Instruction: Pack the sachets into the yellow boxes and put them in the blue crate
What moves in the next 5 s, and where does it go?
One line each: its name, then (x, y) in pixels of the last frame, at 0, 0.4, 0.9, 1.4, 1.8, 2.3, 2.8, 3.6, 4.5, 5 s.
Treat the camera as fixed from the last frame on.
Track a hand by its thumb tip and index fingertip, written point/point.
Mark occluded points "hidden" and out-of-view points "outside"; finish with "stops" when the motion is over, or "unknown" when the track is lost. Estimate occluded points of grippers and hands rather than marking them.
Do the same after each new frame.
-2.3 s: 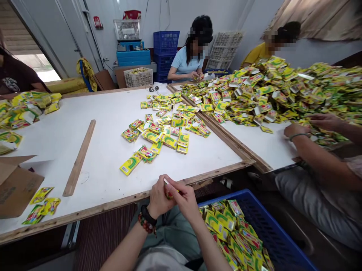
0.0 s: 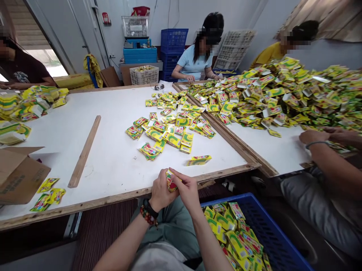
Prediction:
yellow box: (171, 181) (174, 183) (176, 179) (171, 178) (234, 223) hidden hidden hidden hidden hidden
yellow box: (150, 151) (150, 151) (150, 151) (150, 151) (150, 153) (172, 174) (176, 187) (179, 186) (180, 191) (179, 190)
left hand: (179, 185)/(171, 172) (176, 190)/(174, 176) (178, 183)/(177, 172) (175, 181)/(172, 172) (148, 148)/(143, 147) (176, 176)/(167, 165) (179, 190)/(173, 178) (181, 192)/(176, 182) (182, 197)/(178, 179) (180, 195)/(181, 179)
right hand: (170, 175)/(167, 168) (171, 184)/(169, 173) (176, 180)/(172, 170) (166, 175)/(160, 168) (220, 210)/(219, 206) (173, 184)/(173, 171) (178, 177)/(172, 169) (175, 185)/(172, 174) (175, 185)/(172, 180) (180, 189)/(176, 180)

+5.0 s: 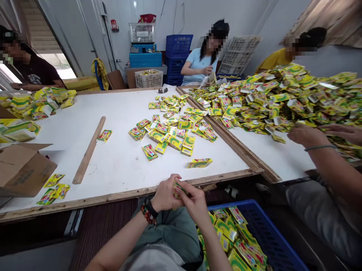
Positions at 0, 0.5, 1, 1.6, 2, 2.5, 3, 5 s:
yellow box: (149, 152) (154, 163) (170, 176) (176, 182) (180, 188) (177, 186) hidden hidden
yellow box: (200, 163) (200, 163) (200, 163) (200, 163) (200, 163) (200, 163) (201, 162) (178, 179)
left hand: (180, 196)/(181, 180) (160, 159)/(158, 155) (179, 177)/(162, 162) (181, 187)/(174, 178) (184, 192)/(179, 180) (181, 188)/(178, 182) (185, 188)/(188, 188) (180, 183)/(175, 171)
right hand: (180, 190)/(176, 181) (192, 200)/(189, 190) (172, 186)/(169, 184) (179, 178)/(175, 172) (175, 184)/(173, 175) (174, 185)/(168, 174) (206, 174)/(200, 164) (173, 175)/(170, 167)

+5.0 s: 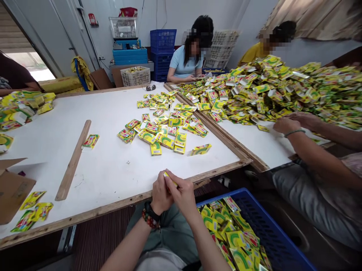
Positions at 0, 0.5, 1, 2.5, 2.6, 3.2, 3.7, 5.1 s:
yellow box: (201, 150) (201, 150) (198, 151) (170, 185) (172, 184) (188, 199) hidden hidden
yellow box: hidden (195, 147) (195, 147) (195, 147) (195, 147) (195, 147) (190, 152) (169, 184)
left hand: (174, 184)/(168, 173) (170, 185)/(168, 173) (168, 178)/(170, 173) (176, 187)/(168, 173) (176, 187)/(168, 172) (178, 194)/(171, 176) (168, 181)/(167, 171) (174, 184)/(167, 171)
right hand: (166, 178)/(161, 170) (164, 185)/(157, 173) (197, 160)/(190, 155) (171, 183)/(168, 173) (172, 180)/(170, 171) (184, 191)/(177, 183) (188, 151)/(183, 151) (167, 178)/(161, 169)

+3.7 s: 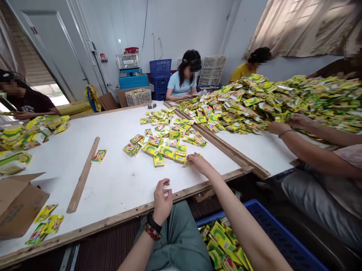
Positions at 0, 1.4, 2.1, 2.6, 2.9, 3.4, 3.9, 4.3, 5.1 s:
yellow box: (189, 161) (170, 187) (171, 190) hidden hidden hidden hidden hidden hidden
yellow box: (158, 160) (158, 160) (158, 160) (158, 157) (168, 176) (167, 183) (167, 189) (169, 187) hidden
left hand: (171, 190)/(170, 180) (176, 192)/(169, 180) (174, 196)/(172, 184) (166, 163)/(158, 154) (163, 180)/(167, 171) (173, 188)/(161, 173) (173, 193)/(166, 181) (176, 192)/(170, 182) (167, 187)/(157, 172)
right hand: (189, 161)/(184, 162) (169, 186)/(164, 177) (165, 195)/(160, 183) (211, 217)/(205, 203) (182, 189)/(181, 177) (168, 183)/(167, 183) (164, 188)/(162, 180) (166, 186)/(163, 178) (176, 173)/(169, 168)

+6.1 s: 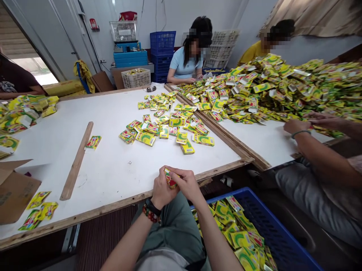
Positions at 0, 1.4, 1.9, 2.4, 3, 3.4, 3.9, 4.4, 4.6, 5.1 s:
yellow box: (187, 148) (158, 174) (157, 170) (169, 182) (129, 172) (99, 178) stops
bunch of yellow-green sachets: (39, 215) (39, 215) (39, 215) (39, 215) (39, 215) (39, 215) (47, 214) (40, 218) (61, 203) (116, 168)
left hand: (178, 182)/(168, 167) (158, 174)/(163, 168) (154, 173)/(165, 170) (177, 189)/(161, 172) (135, 175)/(122, 165) (67, 194)/(70, 190) (39, 217)/(42, 204) (27, 215)/(31, 206) (54, 203)/(57, 189) (102, 184)/(102, 173)
right hand: (170, 173)/(164, 167) (164, 191)/(160, 169) (160, 184)/(160, 175) (172, 191)/(169, 173) (174, 192)/(170, 178) (138, 199)/(135, 191) (65, 219)/(58, 218) (43, 213)/(35, 215) (56, 204)/(53, 197) (115, 166)/(118, 161)

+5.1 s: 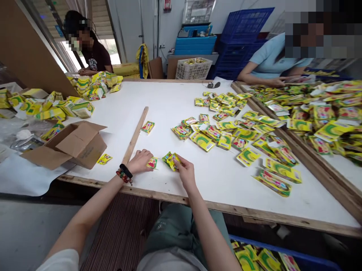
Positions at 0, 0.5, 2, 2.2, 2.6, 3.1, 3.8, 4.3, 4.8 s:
yellow box: (149, 163) (170, 174) (220, 203) (221, 202) (228, 210) hidden hidden hidden hidden
yellow box: (148, 126) (148, 126) (148, 126) (148, 126) (148, 126) (155, 130) (217, 192) (226, 205) (225, 204)
bunch of yellow-green sachets: (171, 160) (187, 169) hidden hidden hidden hidden hidden hidden hidden
left hand: (153, 169)/(154, 158) (170, 177)/(174, 163) (231, 208)/(222, 188) (231, 208)/(220, 188) (229, 212)/(228, 192) (160, 137)/(157, 132) (234, 202)/(216, 176) (235, 213)/(233, 194) (238, 212)/(231, 195)
right hand: (173, 159)/(172, 154) (193, 167)/(185, 162) (226, 203)/(218, 188) (231, 199)/(221, 186) (241, 216)/(227, 198) unknown

